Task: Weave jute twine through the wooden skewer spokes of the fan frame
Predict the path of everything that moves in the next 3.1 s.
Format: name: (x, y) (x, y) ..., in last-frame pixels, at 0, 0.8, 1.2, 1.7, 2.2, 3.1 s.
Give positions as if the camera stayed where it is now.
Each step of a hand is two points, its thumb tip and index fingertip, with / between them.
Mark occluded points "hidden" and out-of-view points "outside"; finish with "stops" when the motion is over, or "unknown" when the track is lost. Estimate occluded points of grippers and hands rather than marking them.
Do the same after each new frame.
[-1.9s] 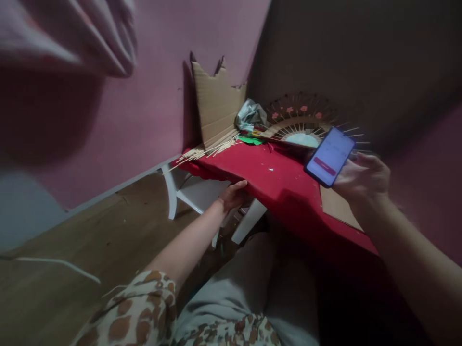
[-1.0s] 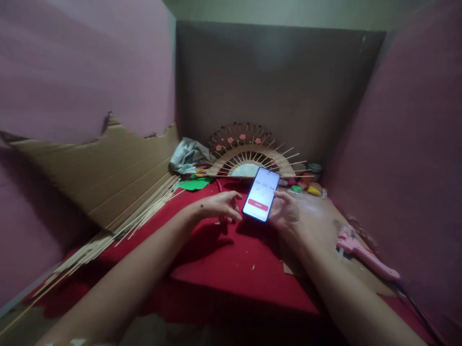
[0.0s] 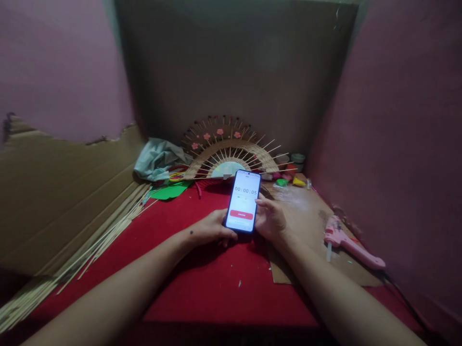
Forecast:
smartphone: (243, 201) (229, 202) (143, 219) (145, 219) (138, 221) (138, 221)
left hand: (239, 239)/(242, 224) (226, 233)/(213, 196) (144, 243)/(135, 221) (146, 241)/(131, 216) (178, 233)/(174, 217) (198, 214)/(200, 212)
right hand: (257, 203)/(250, 185) (244, 217)/(235, 199) (247, 216)/(234, 200) (248, 214)/(236, 201) (244, 217)/(233, 208) (260, 163)/(258, 161)

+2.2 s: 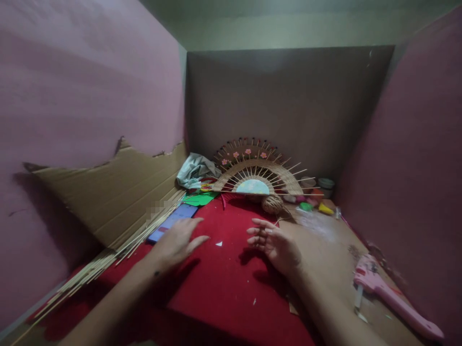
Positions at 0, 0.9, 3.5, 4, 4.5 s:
woven skewer fan frame with light blue center: (255, 177) (255, 175) (267, 202) (254, 211) (255, 239)
left hand: (206, 236)/(203, 221) (223, 223)/(224, 221) unknown
right hand: (266, 233)/(256, 223) (285, 183)/(284, 181) (316, 234)/(318, 226) (306, 251)/(303, 246) (330, 295)/(330, 296)

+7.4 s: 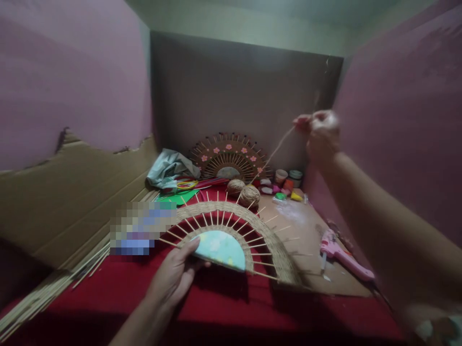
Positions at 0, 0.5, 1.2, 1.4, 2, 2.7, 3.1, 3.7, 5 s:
woven skewer fan frame with light blue center: (222, 235) (215, 232) (208, 201) (203, 199) (224, 193) (217, 179) (226, 175) (223, 175) (218, 204)
jute twine strand: (282, 141) (300, 162) (280, 205) (263, 217) (245, 236) (258, 234) (261, 237) (258, 240) (256, 273)
left hand: (204, 242)/(206, 233) (190, 242)/(191, 234) (179, 224)/(180, 204) (180, 223)/(180, 206) (218, 217)/(217, 212) (212, 199)/(211, 188) (252, 200)/(255, 190) (234, 196)/(239, 186) (261, 224)/(263, 226)
right hand: (311, 119)/(317, 115) (316, 154)/(317, 154) (282, 205)/(283, 202) (279, 215)/(276, 212) (270, 220)/(269, 219) (275, 210)/(267, 208) (260, 232)/(256, 231) (265, 219)/(261, 222) (259, 228)/(261, 255)

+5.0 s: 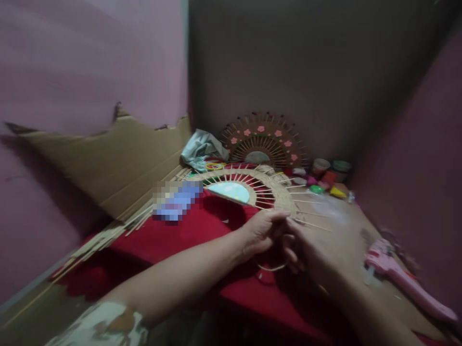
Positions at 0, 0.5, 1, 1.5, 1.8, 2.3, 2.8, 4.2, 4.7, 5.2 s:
woven skewer fan frame with light blue center: (244, 186) (246, 187) (249, 186) (250, 186) (250, 186) (253, 190) (248, 187) (282, 167) (280, 168) (281, 171)
jute twine strand: (278, 265) (284, 266) (291, 268) (294, 272) (296, 274) (297, 267) (295, 265) (292, 248) (289, 247) hidden
left hand: (291, 216)/(293, 218) (296, 222)/(303, 222) (296, 222)/(305, 217) (297, 223)/(304, 216) (298, 225)/(305, 218) (301, 222)/(305, 222) (268, 198)/(271, 195) (248, 170)/(252, 156) (262, 183)/(268, 171) (273, 206)/(268, 190)
right hand: (288, 220)/(286, 248) (291, 244)/(289, 254) (298, 236)/(290, 241) (299, 238)/(295, 252) (297, 240)/(297, 255) (313, 223)/(319, 260) (317, 224)/(307, 228) (312, 206)/(318, 223) (303, 202)/(307, 212) unknown

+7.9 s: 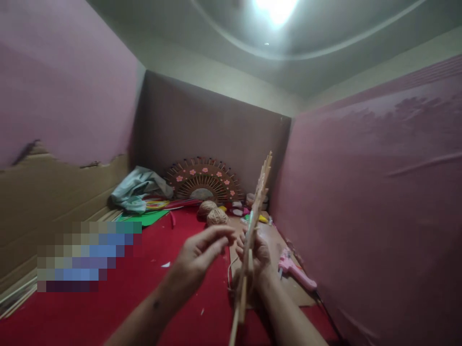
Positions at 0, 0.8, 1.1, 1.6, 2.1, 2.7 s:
jute twine strand: hidden (229, 284) (227, 283) (223, 284) (216, 284) (207, 287)
left hand: (229, 242)/(237, 236) (207, 208)/(212, 206) (202, 206)/(208, 204) (180, 188)/(191, 193) (161, 190)/(156, 176) (191, 197)/(187, 175)

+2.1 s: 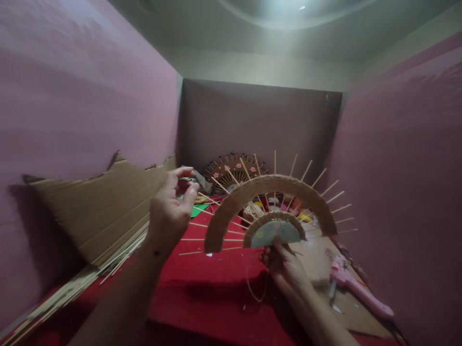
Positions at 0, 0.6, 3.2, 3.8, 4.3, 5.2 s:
woven skewer fan frame with light blue center: (271, 213) (266, 217) (260, 279) (241, 283) (237, 280) (236, 279)
jute twine strand: (256, 281) (248, 282) hidden (311, 206) (290, 206) (286, 223)
left hand: (200, 185)/(195, 172) (227, 192)/(222, 170) (281, 216)/(271, 222) (263, 237)/(255, 243) (256, 238)/(251, 239) (278, 235)/(280, 228)
right hand: (274, 238)/(275, 239) (266, 245)/(266, 247) unknown

